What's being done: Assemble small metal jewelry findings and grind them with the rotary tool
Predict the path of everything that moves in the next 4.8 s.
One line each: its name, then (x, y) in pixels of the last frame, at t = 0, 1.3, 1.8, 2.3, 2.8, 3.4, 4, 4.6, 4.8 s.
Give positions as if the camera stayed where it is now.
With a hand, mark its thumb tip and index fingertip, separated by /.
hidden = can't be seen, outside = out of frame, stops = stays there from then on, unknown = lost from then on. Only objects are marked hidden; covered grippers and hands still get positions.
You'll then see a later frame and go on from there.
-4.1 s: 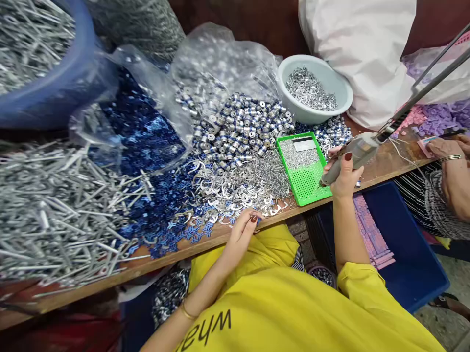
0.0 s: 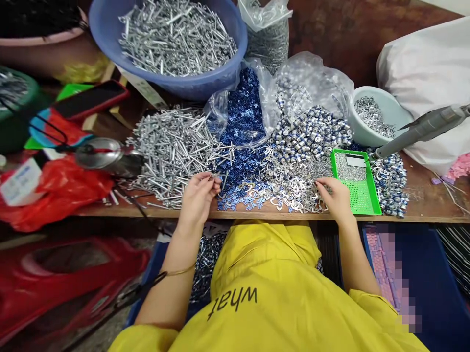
thin silver metal rod: (217, 180) (253, 187) (290, 196) (279, 203) (274, 200) (249, 205) (240, 201) (249, 208) (254, 207)
blue and silver metal barrel: hidden hidden hidden hidden (286, 196) (250, 205) (242, 202) (252, 209) (257, 208)
left hand: (215, 180)/(210, 177) (256, 188)/(259, 188) (291, 196)/(297, 200) (280, 200)/(285, 204) (273, 197)/(278, 206) (252, 206)/(259, 209) (236, 203)/(249, 199) (248, 209)/(258, 205) (255, 207)/(264, 204)
right hand: (322, 185)/(318, 182) (318, 170)/(317, 169) (300, 194)/(299, 193) (318, 145)/(319, 137) (288, 196)/(287, 187) (270, 191)/(267, 189) (261, 178)/(260, 180) (256, 207)/(254, 207) (262, 213)/(257, 207)

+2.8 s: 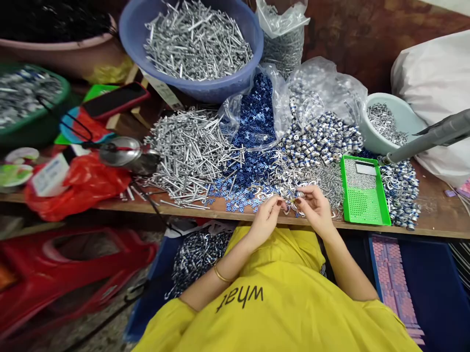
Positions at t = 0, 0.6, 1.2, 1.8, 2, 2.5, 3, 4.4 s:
thin silver metal rod: (283, 204) (258, 208) (249, 204) (258, 212) (264, 211) (269, 204) (263, 201) (270, 206)
blue and silver metal barrel: (296, 201) (259, 208) (252, 204) (262, 212) (267, 212) (272, 205) (265, 201) (272, 207)
left hand: (283, 202)/(287, 210) (262, 209)/(267, 213) (246, 205)/(258, 201) (258, 213)/(267, 209) (265, 211)/(273, 208) (272, 205)/(280, 204) (266, 201)/(272, 202) (271, 207)/(273, 210)
right hand: (298, 202)/(297, 193) (279, 195)/(276, 192) (271, 182)/(270, 184) (266, 211)/(264, 211) (272, 218)/(267, 211) (308, 184)/(303, 183) (298, 172)/(295, 174) (292, 177)/(291, 179)

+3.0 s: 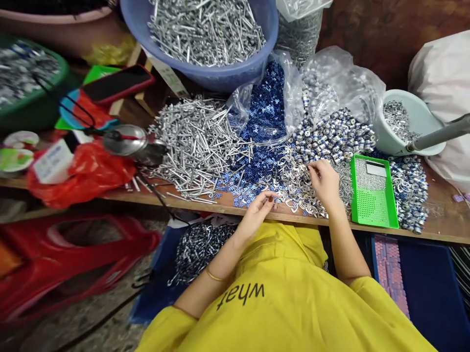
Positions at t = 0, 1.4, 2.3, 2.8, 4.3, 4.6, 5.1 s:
thin silver metal rod: (272, 198) (279, 204) (278, 209) (287, 211) (281, 204) (286, 205) (279, 205)
blue and silver metal barrel: (274, 199) (281, 205) (280, 211) (289, 212) (282, 204) (287, 205) (280, 205)
left hand: (276, 199)/(281, 201) (280, 206)/(282, 208) (281, 206)/(284, 205) (287, 208)/(291, 209) (282, 200)/(284, 199) (287, 201)/(290, 199) (278, 201)/(282, 200)
right hand: (308, 170)/(304, 172) (301, 175)/(300, 176) (289, 212)/(289, 213) (300, 212)/(297, 211) (401, 185)/(398, 182) (398, 185)/(398, 177) (326, 188)/(324, 189)

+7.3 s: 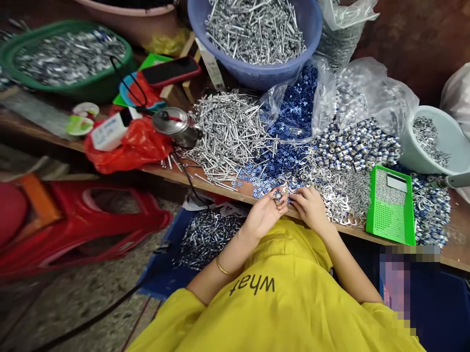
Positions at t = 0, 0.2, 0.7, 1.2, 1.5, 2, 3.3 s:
grey electric rotary tool: (459, 180) (459, 180) (459, 180) (459, 180) (459, 180) (459, 180) outside
thin silver metal rod: (278, 197) (274, 197) (267, 198) (254, 196) (254, 200) (282, 209) (337, 218)
blue and silver metal barrel: (278, 196) (275, 196) (268, 197) (255, 195) (255, 199) (287, 210) (339, 219)
left hand: (278, 192)/(281, 193) (274, 191)/(276, 194) (268, 191)/(268, 194) (255, 190)/(254, 193) (255, 194)/(258, 196) (283, 211)/(291, 210) (343, 220)/(343, 223)
right hand: (295, 200)/(291, 197) (299, 200)/(295, 193) (295, 198)/(294, 197) (283, 193)/(284, 190) (280, 191)/(281, 188) (291, 217)/(289, 211) outside

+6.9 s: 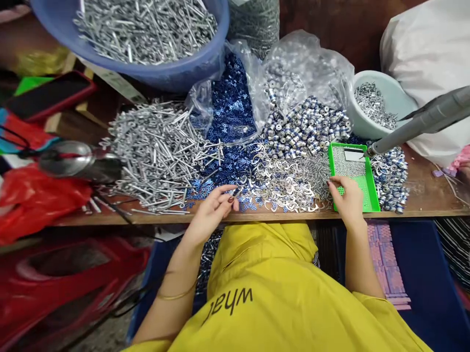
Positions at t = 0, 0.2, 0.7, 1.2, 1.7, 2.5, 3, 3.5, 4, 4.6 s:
thin silver metal rod: (232, 194) (259, 197) (305, 177) (296, 176) (299, 186) (274, 199) (265, 195) (269, 207) (210, 219) (226, 217)
blue and silver metal barrel: hidden hidden hidden hidden hidden (315, 154) (300, 167) (278, 204) (212, 217) (226, 219)
left hand: (235, 198)/(238, 190) (262, 198)/(266, 200) (305, 179)/(309, 175) (301, 172)/(296, 182) (296, 188)/(302, 191) (282, 207)/(279, 194) (264, 196)/(271, 196) (267, 209)/(274, 211) (204, 215)/(223, 214) (220, 218)/(233, 211)
right hand: (330, 188)/(329, 185) (319, 184)/(316, 181) (313, 178)/(312, 177) (314, 177)/(309, 175) (309, 182)/(305, 185) (311, 158)/(315, 150) (300, 173)/(300, 160) (276, 214)/(280, 204) (246, 191)/(245, 191) (223, 222)/(226, 218)

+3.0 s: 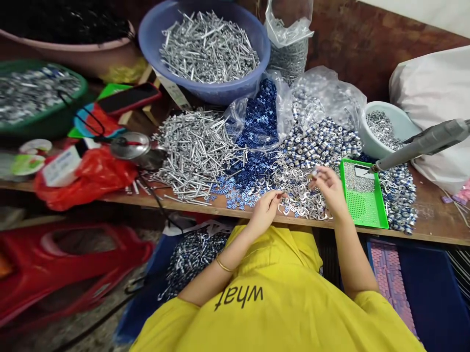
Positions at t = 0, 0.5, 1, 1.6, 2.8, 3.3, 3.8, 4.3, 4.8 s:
thin silver metal rod: (281, 196) (285, 206) (232, 210) (246, 210) (280, 205) (268, 202) (272, 203) (278, 211) (275, 220)
blue and silver metal barrel: (315, 174) (293, 204) (234, 209) (248, 210) (282, 206) (270, 202) (274, 204) (281, 212) (280, 220)
small curved silver hook plate: hidden hidden hidden hidden hidden hidden (302, 188) (289, 209) (287, 218)
left hand: (280, 196)/(286, 197) (283, 208)/(289, 211) (228, 205)/(242, 209) (243, 209)/(252, 206) (281, 208)/(287, 207) (272, 202)/(275, 201) (275, 204)/(280, 201) (285, 213)/(288, 210) (284, 223)/(286, 218)
right hand: (315, 179)/(315, 168) (291, 213)/(295, 204) (264, 191)/(263, 190) (247, 211)/(248, 209) (295, 206)/(295, 202) (300, 194)/(301, 195) (303, 191)/(298, 191) (296, 208)/(291, 206) (287, 218)/(283, 214)

